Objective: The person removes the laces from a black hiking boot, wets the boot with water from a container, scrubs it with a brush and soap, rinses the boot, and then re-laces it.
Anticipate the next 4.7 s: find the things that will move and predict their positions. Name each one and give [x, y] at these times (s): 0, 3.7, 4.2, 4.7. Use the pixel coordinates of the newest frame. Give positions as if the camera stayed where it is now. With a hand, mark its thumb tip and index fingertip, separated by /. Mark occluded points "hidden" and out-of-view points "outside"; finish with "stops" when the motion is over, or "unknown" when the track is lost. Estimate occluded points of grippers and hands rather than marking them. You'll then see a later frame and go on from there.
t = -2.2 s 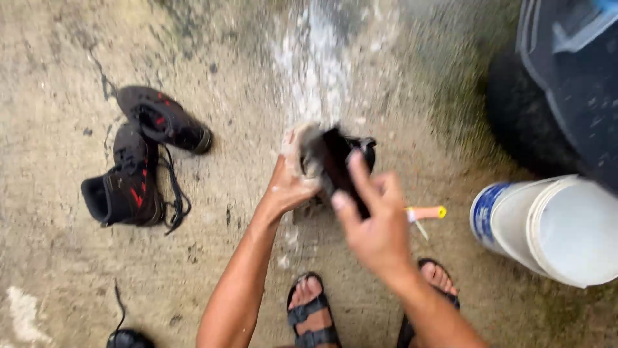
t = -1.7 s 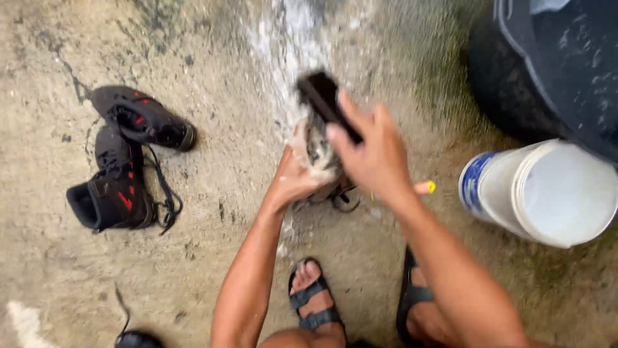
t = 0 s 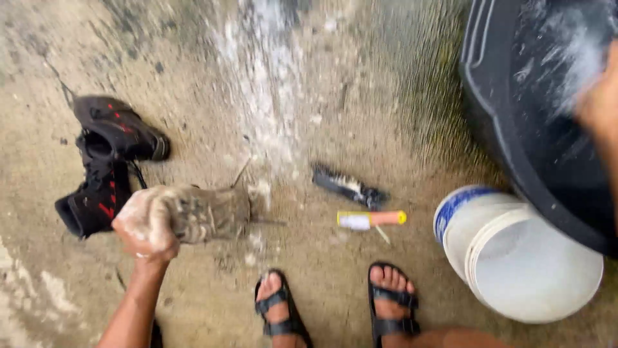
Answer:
black hiking boot with red accents: [198, 215] [307, 185] [278, 192] [231, 172]
left hand: [162, 206]/[176, 198] [352, 133]/[355, 132] [278, 116]/[261, 103] [337, 179]/[309, 184]

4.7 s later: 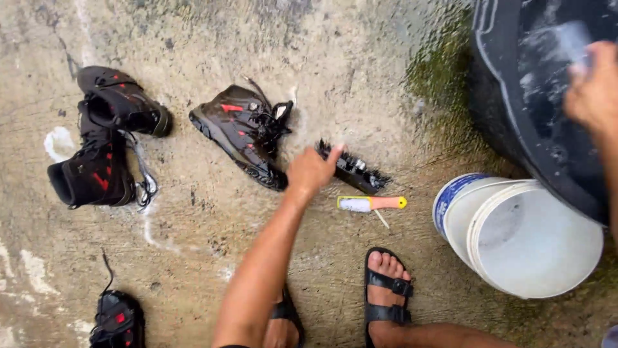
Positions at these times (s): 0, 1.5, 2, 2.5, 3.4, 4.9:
black scrub brush: [353, 169] [359, 132] [379, 129] [395, 99] [376, 85] [412, 135]
clear plastic container: [574, 46] hidden [554, 73] [543, 24] [576, 62] hidden
left hand: [344, 144]/[314, 154] [371, 131]/[364, 98] [383, 113]/[376, 90] [411, 75]/[379, 59] [373, 55]/[361, 47] [398, 102]/[387, 107]

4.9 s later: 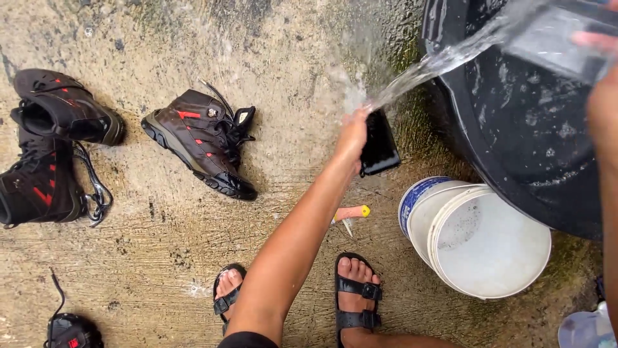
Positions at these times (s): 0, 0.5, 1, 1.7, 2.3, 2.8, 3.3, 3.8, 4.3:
black hiking boot with red accents: [200, 138] [200, 138] [198, 146] [209, 191] [214, 199] [181, 195] [193, 192] [193, 183] [213, 191]
black scrub brush: [379, 142] [350, 133] stops
small yellow and orange brush: [346, 213] [346, 213] [346, 213] [346, 213] [346, 213] [346, 213] [320, 234] [252, 195] [252, 195]
left hand: [362, 110]/[353, 114] [317, 92]/[312, 91] [212, 114]/[194, 86] [186, 190]/[177, 223] [259, 159]/[256, 150] [204, 159]/[219, 139] [219, 158]/[234, 143] [215, 149]/[235, 141] [241, 153]/[263, 168]

